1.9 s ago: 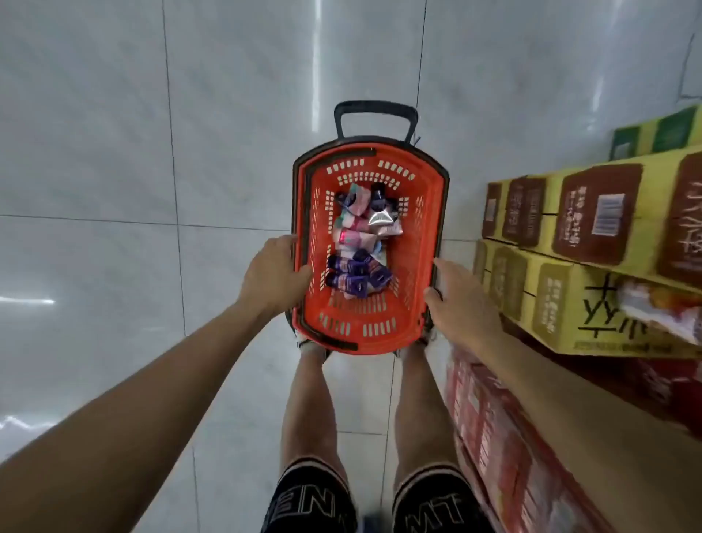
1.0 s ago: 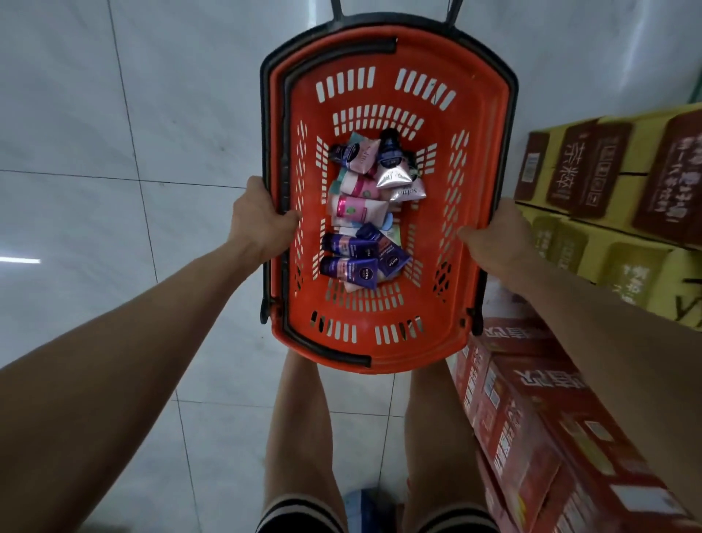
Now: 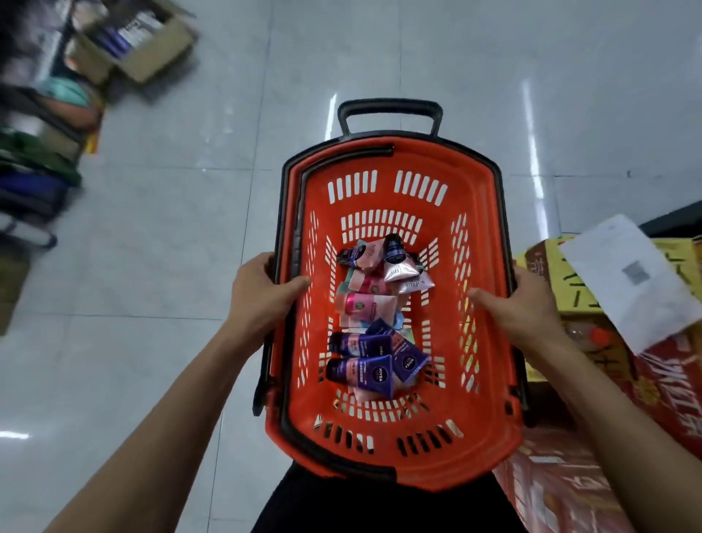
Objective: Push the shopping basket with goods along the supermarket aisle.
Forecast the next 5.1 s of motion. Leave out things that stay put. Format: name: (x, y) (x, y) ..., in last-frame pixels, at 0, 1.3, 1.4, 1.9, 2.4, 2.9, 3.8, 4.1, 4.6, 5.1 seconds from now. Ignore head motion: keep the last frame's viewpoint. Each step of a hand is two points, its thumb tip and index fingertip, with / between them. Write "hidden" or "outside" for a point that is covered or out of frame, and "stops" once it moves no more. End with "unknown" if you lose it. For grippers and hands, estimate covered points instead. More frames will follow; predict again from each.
red shopping basket: (393, 308) (511, 276) (509, 263) (462, 137) (453, 47) outside outside outside outside outside
left hand: (315, 270)/(295, 259) (422, 232)/(391, 235) (419, 224)/(390, 226) (383, 85)/(358, 93) outside/(360, 3) outside outside outside outside outside
right hand: (466, 287)/(483, 270) (596, 236)/(616, 235) (588, 224)/(609, 223) (538, 106)/(561, 109) (522, 26)/(545, 32) outside outside outside outside outside

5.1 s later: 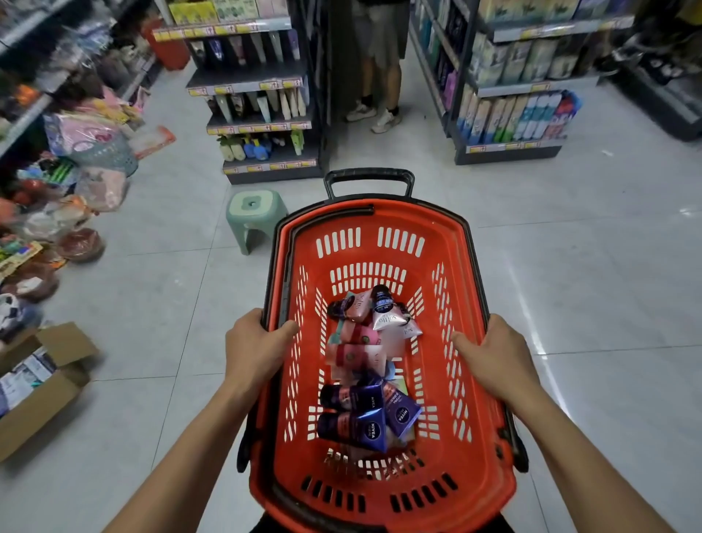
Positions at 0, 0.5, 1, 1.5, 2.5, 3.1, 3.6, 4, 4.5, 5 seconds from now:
red shopping basket: (380, 360) (372, 283) (330, 197) (320, 161) (371, 79) (365, 52) (355, 34) (356, 23) (340, 22) (299, 36)
left hand: (298, 311)/(281, 315) (300, 250)/(286, 258) (273, 169)/(265, 177) (274, 138)/(268, 143) (329, 61)/(323, 66) (328, 41)/(323, 45) (321, 25)/(317, 29) (321, 19)/(316, 22) (309, 22)/(305, 26) (272, 44)/(270, 50)
right hand: (451, 327)/(471, 327) (428, 252)/(447, 253) (380, 177)/(397, 180) (368, 148)/(383, 150) (406, 65)/(416, 70) (396, 41)/(406, 43) (384, 24)/(392, 27) (376, 12)/(382, 13) (349, 12)/(355, 9) (301, 23)/(304, 19)

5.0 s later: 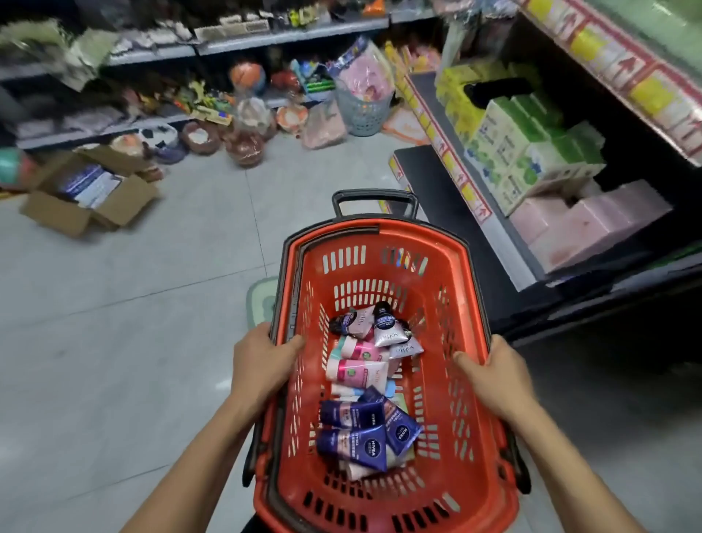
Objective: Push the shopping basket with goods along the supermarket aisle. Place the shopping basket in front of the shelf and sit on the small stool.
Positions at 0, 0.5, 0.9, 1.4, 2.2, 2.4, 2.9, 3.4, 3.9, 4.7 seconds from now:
red shopping basket: (384, 376) (357, 307) (375, 277) (366, 268) (356, 293) (357, 291) (366, 286) (365, 283) (365, 290) (365, 290)
left hand: (303, 331)/(291, 330) (282, 261)/(271, 263) (309, 232)/(299, 236) (320, 242)/(310, 243) (327, 295)/(323, 292) (331, 295)/(325, 291) (340, 287)/(336, 288) (341, 288)/(337, 284) (335, 278)/(329, 277) (287, 278)/(287, 275)
right hand: (456, 352)/(475, 357) (416, 273)/(430, 273) (429, 240)/(440, 240) (407, 246)/(413, 242) (380, 282)/(396, 282) (384, 284)/(396, 283) (393, 279)/(409, 277) (384, 277)/(403, 275) (379, 278)/(378, 283) (352, 281)/(351, 287)

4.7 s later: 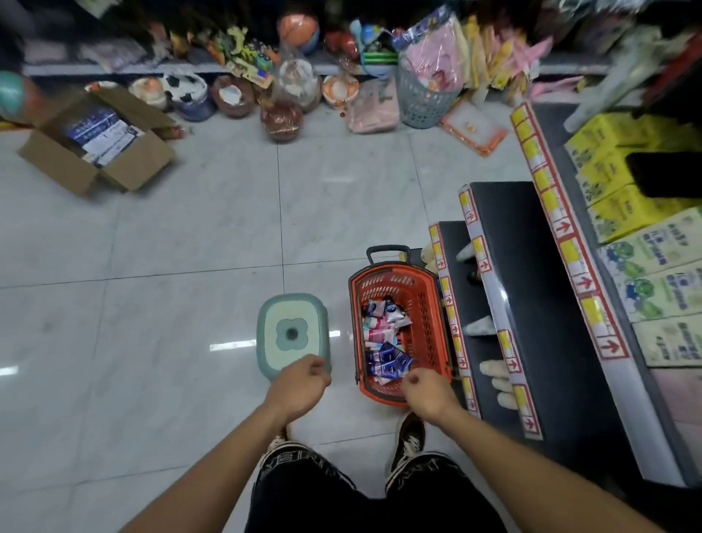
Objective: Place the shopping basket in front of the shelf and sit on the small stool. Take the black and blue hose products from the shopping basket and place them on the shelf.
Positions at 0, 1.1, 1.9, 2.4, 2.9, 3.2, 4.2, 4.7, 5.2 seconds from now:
left hand: (326, 377)/(324, 362) (424, 337)/(425, 326) (452, 297)/(445, 299) (414, 292)/(414, 293) (389, 316)/(386, 315) (379, 314)/(377, 312) (390, 309)/(387, 310) (381, 311)/(380, 308) (368, 319)/(379, 301)
right hand: (406, 385)/(406, 398) (451, 392)/(444, 394) (459, 369)/(456, 376) (417, 347)/(409, 349) (392, 350)/(386, 357) (386, 351)/(380, 357) (392, 360)/(390, 367) (373, 363)/(372, 364) (372, 363)/(381, 380)

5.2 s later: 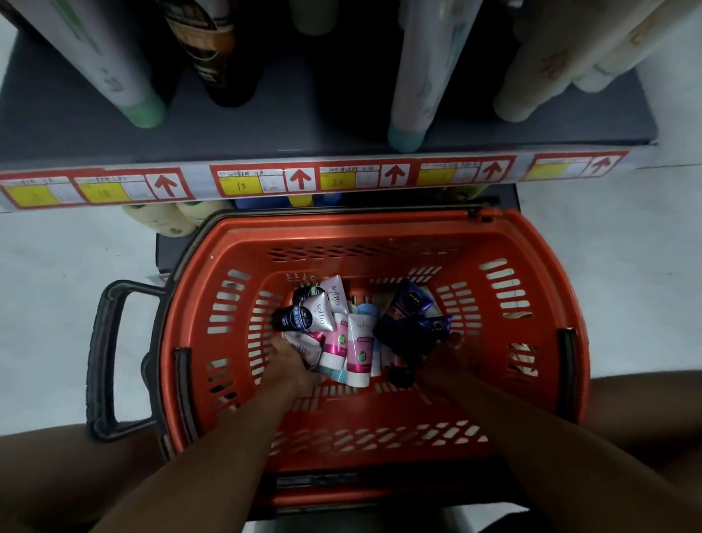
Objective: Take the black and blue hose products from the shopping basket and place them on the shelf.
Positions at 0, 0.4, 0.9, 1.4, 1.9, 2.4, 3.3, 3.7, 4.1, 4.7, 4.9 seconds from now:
black and silver Softto tube: (301, 349) (303, 336) (288, 325) (172, 354) hidden hidden hidden hidden hidden hidden hidden
blue Nivea Men tube: (430, 339) (409, 321) (392, 307) (353, 304) hidden hidden hidden hidden hidden hidden hidden
left hand: (326, 377)/(285, 342) (334, 351)/(288, 331) (327, 335)/(294, 327) (274, 376)/(172, 350) unknown
right hand: (419, 370)/(448, 346) (403, 357)/(419, 339) (374, 349)/(394, 339) (305, 404)/(337, 333) unknown

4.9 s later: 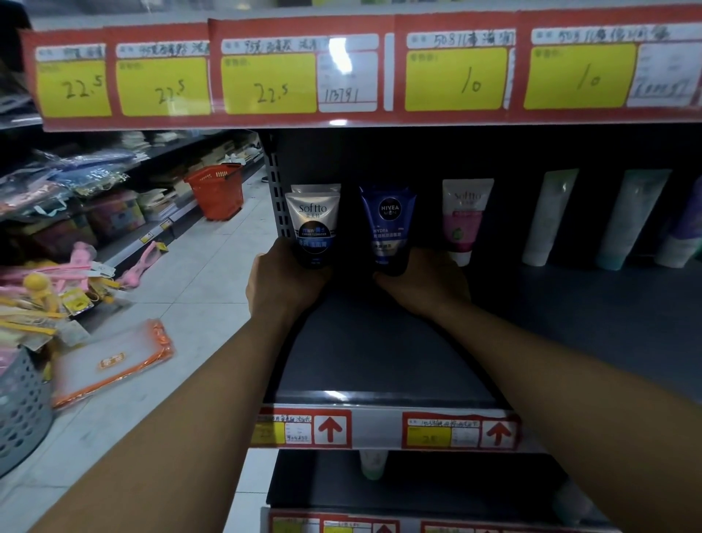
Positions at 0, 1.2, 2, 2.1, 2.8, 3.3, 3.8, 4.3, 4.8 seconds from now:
left hand: (335, 259)/(305, 248) (326, 302)/(306, 291) (513, 431)/(499, 400) (569, 479)/(560, 455) outside outside outside outside outside
right hand: (373, 271)/(395, 272) (421, 310)/(436, 281) (641, 436)/(633, 396) (668, 481)/(659, 436) outside outside outside outside outside

